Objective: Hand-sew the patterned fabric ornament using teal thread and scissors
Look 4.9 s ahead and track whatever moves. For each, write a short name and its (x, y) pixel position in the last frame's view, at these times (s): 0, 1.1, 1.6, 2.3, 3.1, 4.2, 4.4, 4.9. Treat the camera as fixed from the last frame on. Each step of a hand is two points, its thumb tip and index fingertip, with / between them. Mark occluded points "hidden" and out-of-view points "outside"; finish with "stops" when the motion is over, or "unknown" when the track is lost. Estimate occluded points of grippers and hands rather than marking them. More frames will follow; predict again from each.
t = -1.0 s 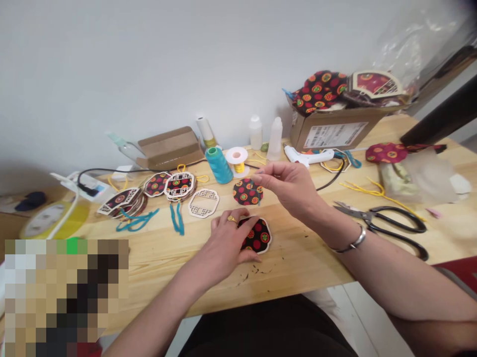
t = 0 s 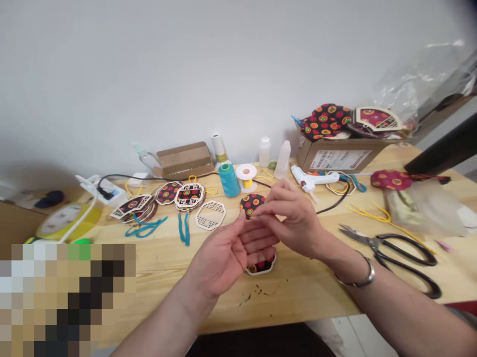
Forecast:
strand of teal thread: (248, 224) (234, 249) (234, 253) (247, 243) (239, 225) (233, 262) (233, 262) (237, 240)
left hand: (246, 214)/(266, 223) (231, 210)/(234, 212) (235, 213)/(238, 217) (255, 236)/(260, 248) (239, 222)/(244, 227) (230, 209)/(227, 210) (235, 211)/(234, 217) (235, 214)/(243, 209)
right hand: (259, 211)/(256, 219) (244, 279)/(249, 289) (247, 298)/(250, 304) (247, 231)/(246, 231) (254, 204)/(251, 215) (241, 303)/(253, 304) (244, 291)/(259, 291) (244, 231)/(237, 227)

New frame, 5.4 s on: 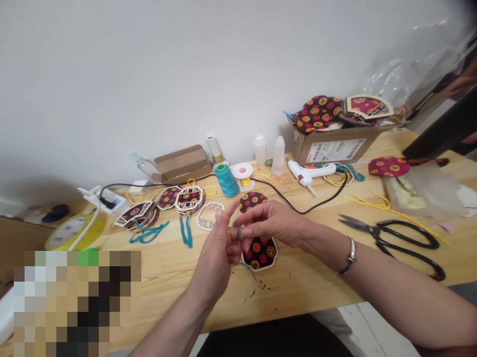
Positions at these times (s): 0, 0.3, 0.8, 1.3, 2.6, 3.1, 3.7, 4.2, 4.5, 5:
black-handled scissors: (385, 235) (385, 235) (385, 235) (385, 235) (385, 235) (384, 237) (383, 238) (327, 258) (286, 254) (272, 251)
strand of teal thread: (239, 238) (242, 238) (246, 231) (244, 235) (241, 236) (233, 240) (233, 252) (234, 253) (233, 255) (238, 260)
left hand: (221, 210)/(239, 200) (224, 212)/(247, 204) (242, 242)/(246, 234) (245, 257)/(247, 272) (246, 230)/(248, 234) (237, 230)/(239, 232) (236, 232)/(238, 233) (237, 233)/(241, 235) (235, 234)/(238, 236) (242, 237)/(245, 238)
right hand: (241, 235)/(235, 228) (241, 232)/(246, 235) (248, 207)/(255, 210) (251, 202)/(258, 207) (239, 225)/(244, 228) (341, 217)/(345, 224) (392, 248)/(386, 241) (313, 284)/(312, 247) (278, 275)/(291, 266) (262, 274)/(273, 267)

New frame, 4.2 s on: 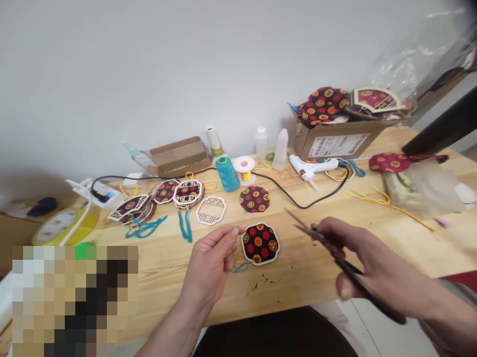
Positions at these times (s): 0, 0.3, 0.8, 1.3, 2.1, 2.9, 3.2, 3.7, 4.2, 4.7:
black-handled scissors: (335, 253) (292, 249) (278, 246) (277, 246) (283, 253) (367, 231) stops
strand of teal thread: (237, 248) (236, 250) (241, 255) (241, 256) (238, 250) (231, 235) (242, 241) (243, 248) (246, 238) (232, 231)
left hand: (240, 227)/(243, 230) (238, 229)/(240, 230) (245, 232)/(248, 232) (245, 232)/(248, 232) (240, 228)/(242, 229) (199, 215)/(233, 212) (208, 222)/(240, 211) (223, 229)/(248, 219) (251, 241)/(256, 239) (234, 232)/(235, 240)
right hand: (318, 277)/(316, 241) (283, 269)/(294, 260) (266, 268)/(276, 261) (268, 266)/(278, 263) (275, 280)/(288, 267) (374, 238)/(377, 242) (284, 232)/(277, 222) (250, 232)/(253, 245) (253, 231)/(256, 244) (251, 207)/(252, 212)

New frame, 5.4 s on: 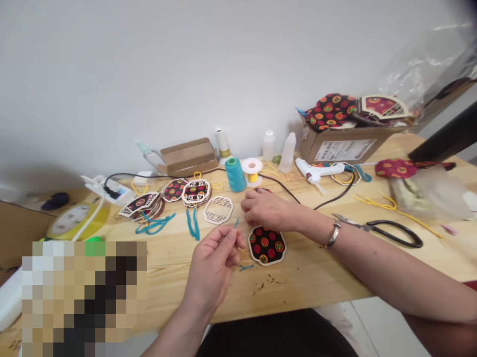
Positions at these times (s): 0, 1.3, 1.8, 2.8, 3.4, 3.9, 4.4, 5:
strand of teal thread: (236, 228) (224, 224) (242, 223) (241, 217) (242, 218) (238, 217) (249, 225) (253, 222)
left hand: (239, 230)/(239, 238) (228, 226)/(231, 230) (244, 215)/(243, 212) (245, 218)/(249, 214) (245, 218)/(247, 214) (242, 218)/(243, 215) (255, 223)/(258, 218) (253, 226)/(255, 232)
right hand: (250, 223)/(257, 228) (264, 87)/(262, 114) (250, 212)/(257, 222) (248, 225)/(247, 233) (247, 225)/(244, 234) (253, 210)/(246, 212) (249, 222)/(250, 223) (253, 209)/(257, 217)

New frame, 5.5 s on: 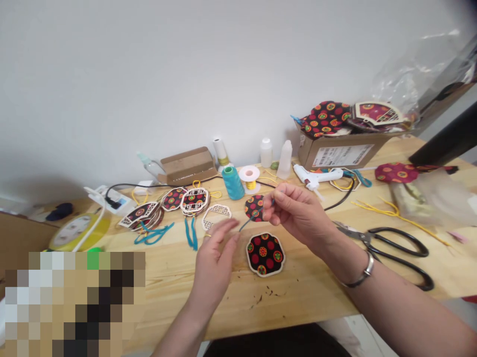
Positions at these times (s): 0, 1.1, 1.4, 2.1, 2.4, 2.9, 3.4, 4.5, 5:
black-handled scissors: (375, 243) (375, 243) (375, 243) (375, 243) (375, 243) (375, 243) (375, 243) (374, 243) (342, 254)
strand of teal thread: (244, 224) (242, 245) (243, 248) (241, 256) (243, 259) (241, 256) (244, 253) (238, 276) (239, 278)
left hand: (241, 233)/(240, 223) (239, 232)/(243, 238) (242, 234)/(244, 239) (241, 231)/(240, 236) (244, 234)/(243, 238) (243, 237)/(243, 245) (253, 243)/(252, 252) (246, 238)/(247, 239) (245, 238)/(246, 240)
right hand: (274, 193)/(274, 204) (251, 267)/(255, 274) (250, 273)/(257, 278) (257, 304)/(261, 317) (258, 316)/(257, 326) (253, 223)/(249, 213) (247, 236)/(249, 242) (383, 254)/(373, 243) unknown

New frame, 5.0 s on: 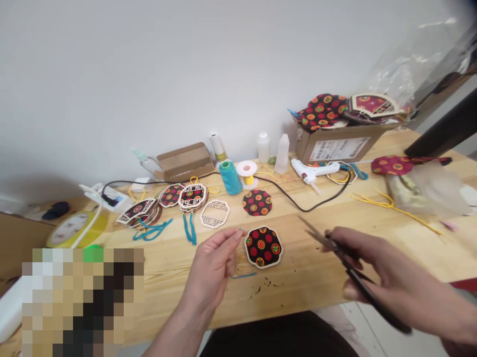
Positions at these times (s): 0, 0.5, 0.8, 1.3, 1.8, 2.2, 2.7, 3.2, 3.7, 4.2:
black-handled scissors: (338, 245) (289, 262) (280, 257) (278, 254) (281, 257) (296, 308) (388, 236) (381, 232) stops
strand of teal thread: (237, 270) (233, 272) (238, 274) (238, 274) (236, 271) (230, 262) (229, 260) (229, 261) (237, 243) (242, 243)
left hand: (242, 232)/(244, 234) (237, 233)/(239, 234) (243, 235)/(247, 237) (244, 236)/(246, 236) (239, 231)/(240, 232) (220, 220)/(234, 225) (202, 218)/(237, 222) (204, 220)/(239, 222) (208, 219)/(239, 215) (221, 218)/(248, 216)

